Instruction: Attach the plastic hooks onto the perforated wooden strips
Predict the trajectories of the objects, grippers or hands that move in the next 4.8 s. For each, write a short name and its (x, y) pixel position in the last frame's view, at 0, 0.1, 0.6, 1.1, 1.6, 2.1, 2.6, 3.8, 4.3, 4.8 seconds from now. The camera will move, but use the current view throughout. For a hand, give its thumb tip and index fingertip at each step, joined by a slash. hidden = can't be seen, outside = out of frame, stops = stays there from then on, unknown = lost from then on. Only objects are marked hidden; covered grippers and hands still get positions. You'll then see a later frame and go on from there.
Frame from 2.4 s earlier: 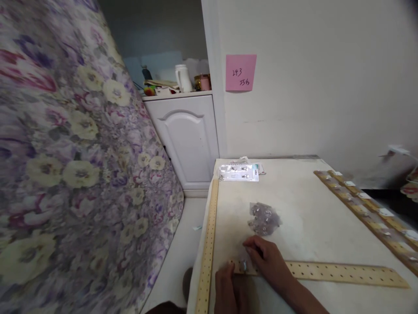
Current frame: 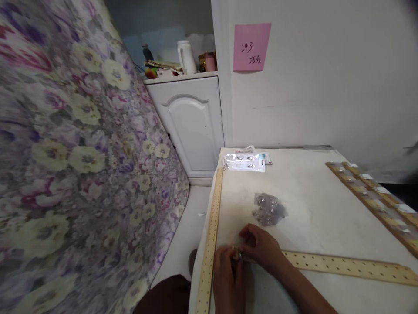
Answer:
perforated wooden strip: (315, 263) (315, 263) (322, 266) (321, 266) (309, 254) (307, 251) stops
clear plastic hook: (238, 253) (238, 253) (238, 249) (236, 245) (233, 228) stops
clear plastic hook: hidden hidden hidden hidden hidden hidden (284, 212) (280, 285) (285, 283) (278, 276)
left hand: (237, 258)/(237, 251) (237, 258)/(236, 251) (240, 263)/(238, 253) (240, 262)/(233, 246) (237, 262)/(226, 243) (244, 263)/(242, 243) (243, 261)/(242, 244) (275, 273)/(271, 274) (283, 279)/(270, 270) (276, 276)/(269, 273)
right hand: (244, 249)/(242, 238) (244, 250)/(242, 237) (265, 253)/(261, 239) (304, 268)/(294, 257) (295, 257)/(284, 245) (293, 235)/(288, 227) (295, 213)/(292, 209) (304, 286)/(304, 295) (301, 278)/(287, 270) (294, 267)/(285, 253)

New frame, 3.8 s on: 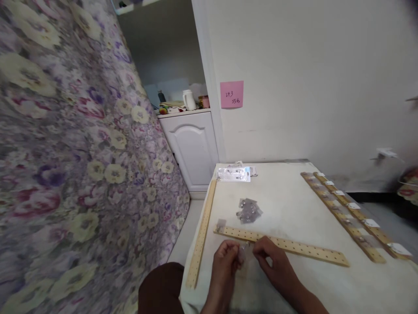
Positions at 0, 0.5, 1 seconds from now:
right hand: (258, 253)/(258, 260) (258, 250)/(251, 247) (256, 245)/(253, 238)

